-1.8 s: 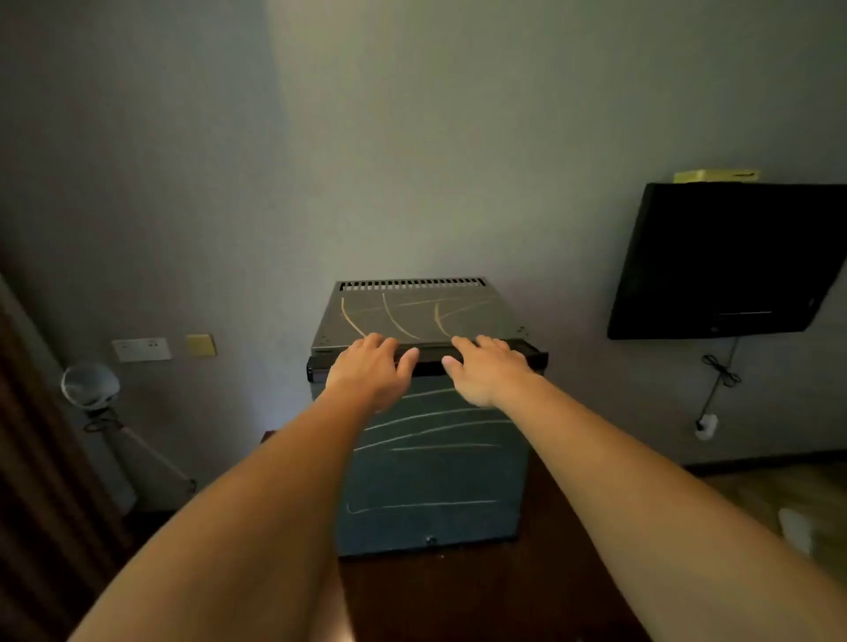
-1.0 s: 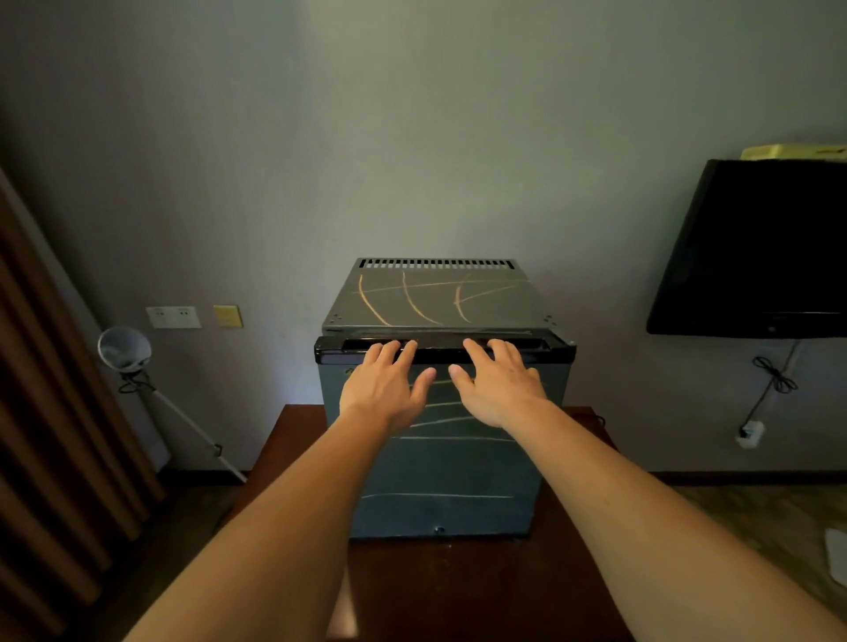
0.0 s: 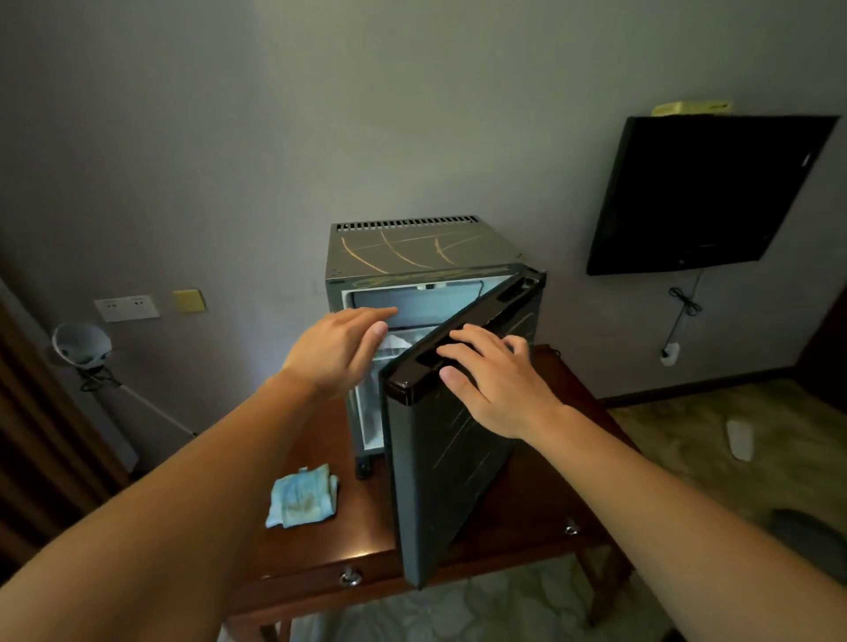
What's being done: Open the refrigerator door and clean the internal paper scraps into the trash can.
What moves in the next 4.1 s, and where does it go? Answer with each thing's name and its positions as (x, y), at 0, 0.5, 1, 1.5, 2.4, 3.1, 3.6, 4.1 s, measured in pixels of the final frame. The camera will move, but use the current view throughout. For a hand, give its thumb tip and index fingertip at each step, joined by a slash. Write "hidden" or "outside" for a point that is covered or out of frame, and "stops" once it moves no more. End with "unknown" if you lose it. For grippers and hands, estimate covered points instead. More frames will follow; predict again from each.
mini fridge door: (463, 424) (561, 459) (627, 421) (641, 386) (633, 380) stops
crumpled white tissue: hidden (657, 380) (657, 380) (657, 380) (657, 380) (662, 353) (676, 351) (718, 418)
left hand: (383, 327)/(392, 315) (567, 348)/(575, 335) (662, 335)/(664, 312) (674, 315)/(665, 295) (625, 367)/(609, 343) (657, 365)/(633, 348) (656, 344)/(637, 356) (704, 396)/(684, 393)
right hand: (448, 363)/(441, 348) (621, 355)/(594, 360) (699, 343)/(713, 334) (713, 314)/(718, 294) (661, 369)/(664, 356) (674, 356)/(671, 362) (683, 355)/(680, 364) (739, 403)/(728, 408)

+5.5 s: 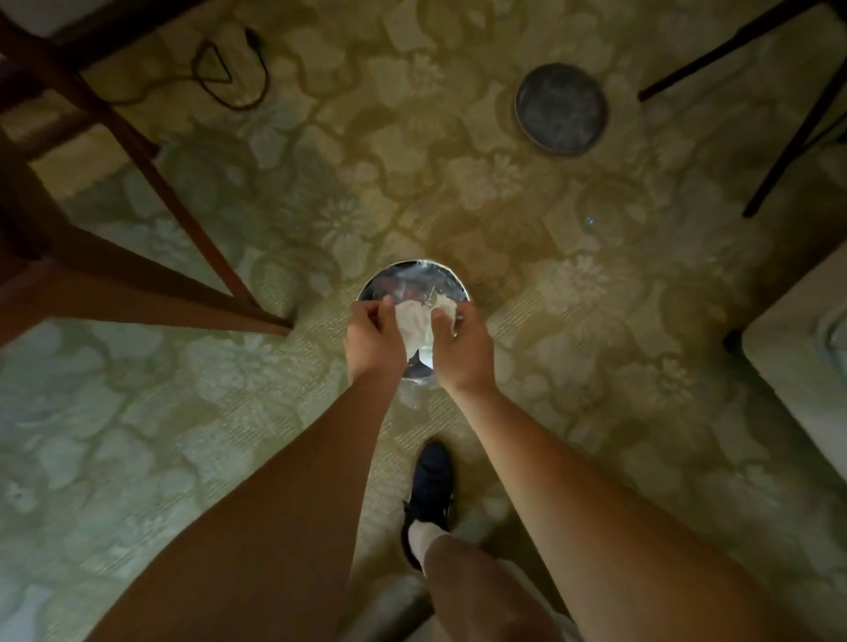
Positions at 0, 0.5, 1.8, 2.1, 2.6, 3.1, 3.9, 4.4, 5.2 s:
crumpled white tissue: (420, 326) (411, 306) hidden hidden hidden hidden hidden hidden hidden
long white tissue: hidden hidden hidden hidden outside hidden (91, 391) (396, 313) (413, 312)
left hand: (383, 299)/(384, 311) (392, 316)/(393, 317) unknown
right hand: (441, 311)/(441, 318) (426, 323)/(428, 313) unknown

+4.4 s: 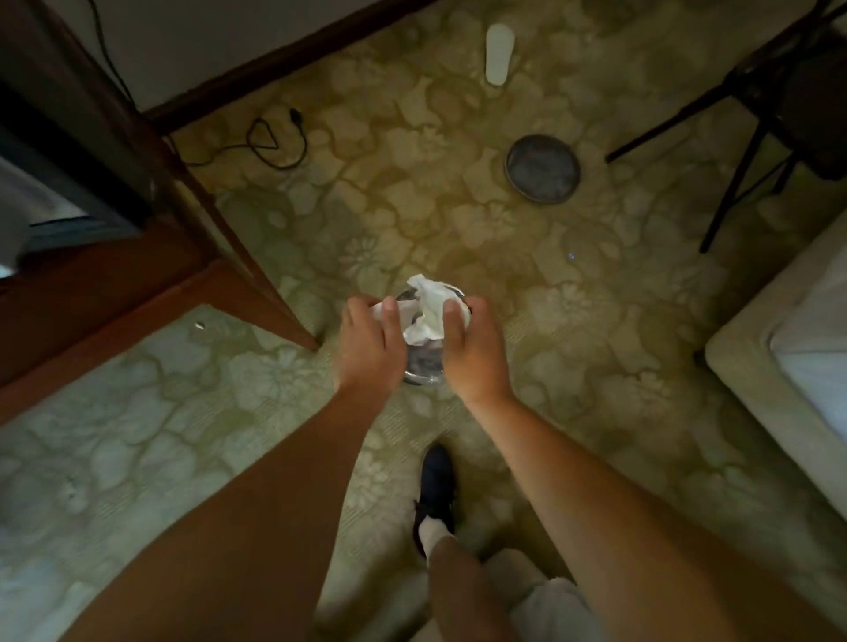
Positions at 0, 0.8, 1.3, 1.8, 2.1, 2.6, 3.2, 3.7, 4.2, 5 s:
long white tissue: (426, 308) (429, 327) stops
left hand: (388, 301)/(374, 306) (412, 310)/(410, 317) (398, 307)/(400, 312) (254, 349)/(268, 342) outside unknown
right hand: (452, 298)/(449, 306) (449, 317)/(452, 312) (433, 315)/(435, 308) (328, 341)/(335, 321) outside/(36, 343) unknown

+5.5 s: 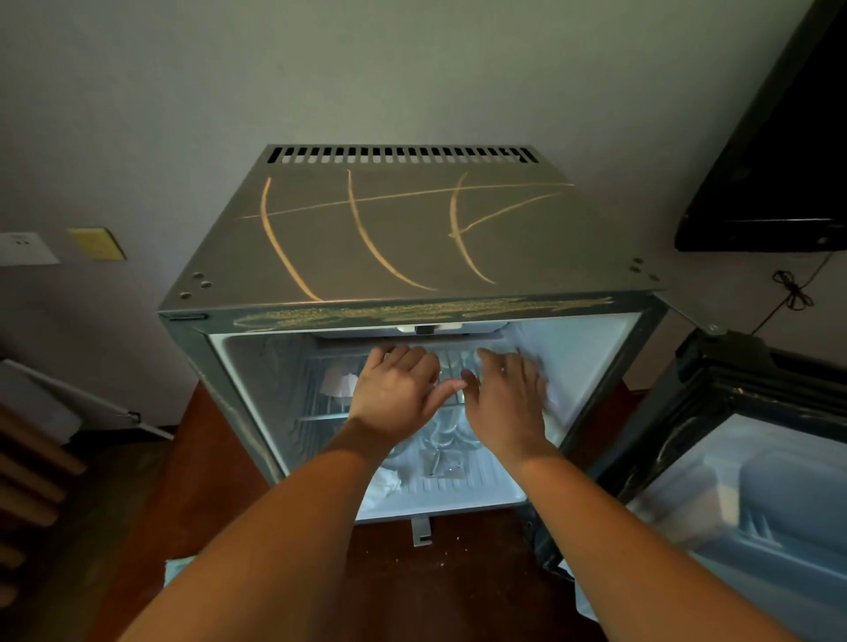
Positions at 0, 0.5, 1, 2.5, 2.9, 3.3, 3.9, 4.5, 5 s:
left hand: (457, 373)/(422, 378) (455, 374)/(419, 379) (446, 376)/(415, 387) (668, 620)/(641, 635) outside outside outside outside outside
right hand: (467, 376)/(483, 358) (467, 376)/(485, 371) (484, 375)/(491, 374) (666, 631)/(642, 611) outside outside outside outside outside

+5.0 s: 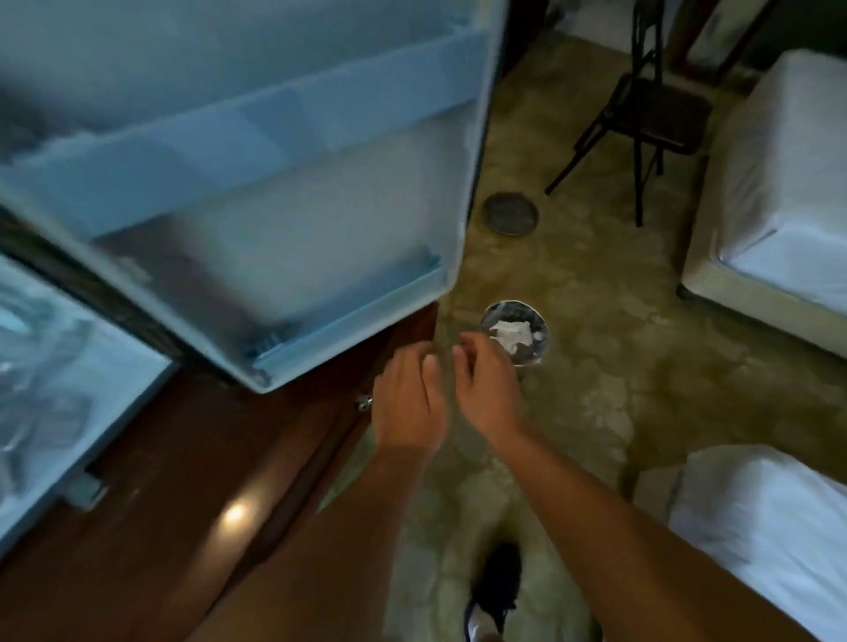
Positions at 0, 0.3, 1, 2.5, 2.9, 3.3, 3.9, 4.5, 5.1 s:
silvery wrapper scraps: (33, 446) (33, 446) (33, 446) (4, 398) (88, 427) (360, 396) hidden hidden (538, 304)
left hand: (430, 356)/(433, 351) (187, 405)/(215, 390) outside outside/(13, 437) (21, 463)/outside (323, 399)/(341, 402) (525, 308)/(523, 314) (515, 311)/(516, 317) (521, 294)/(523, 302)
right hand: (458, 347)/(457, 340) (233, 385)/(241, 383) (36, 436)/(59, 399) (9, 404)/(31, 401) (91, 436)/(105, 424) (355, 413)/(345, 386) (560, 296)/(549, 303) (540, 306)/(537, 316) (548, 294)/(538, 302)

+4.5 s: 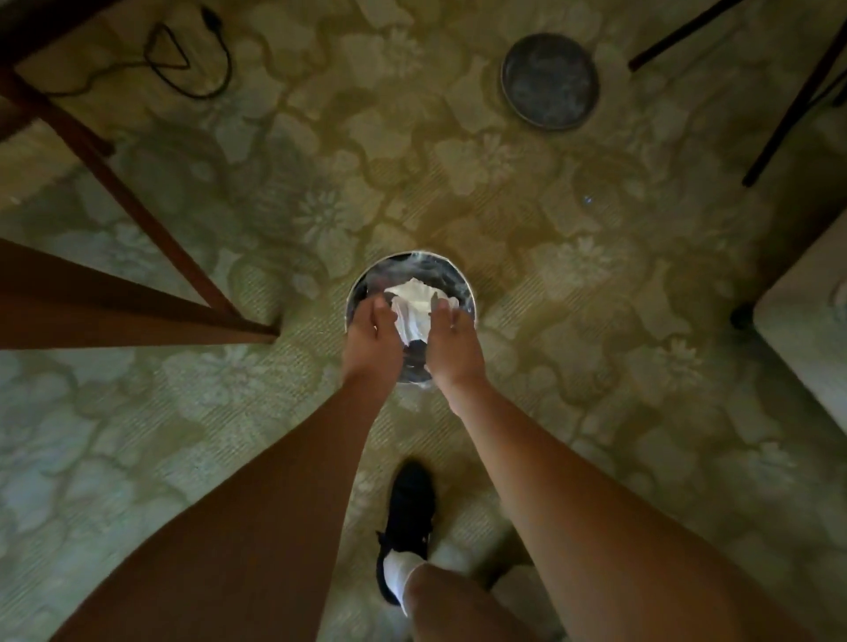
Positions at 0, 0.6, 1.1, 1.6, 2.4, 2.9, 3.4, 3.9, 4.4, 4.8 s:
left hand: (379, 296)/(390, 301) (299, 310)/(331, 319) unknown
right hand: (442, 299)/(443, 308) (399, 324)/(387, 322) unknown

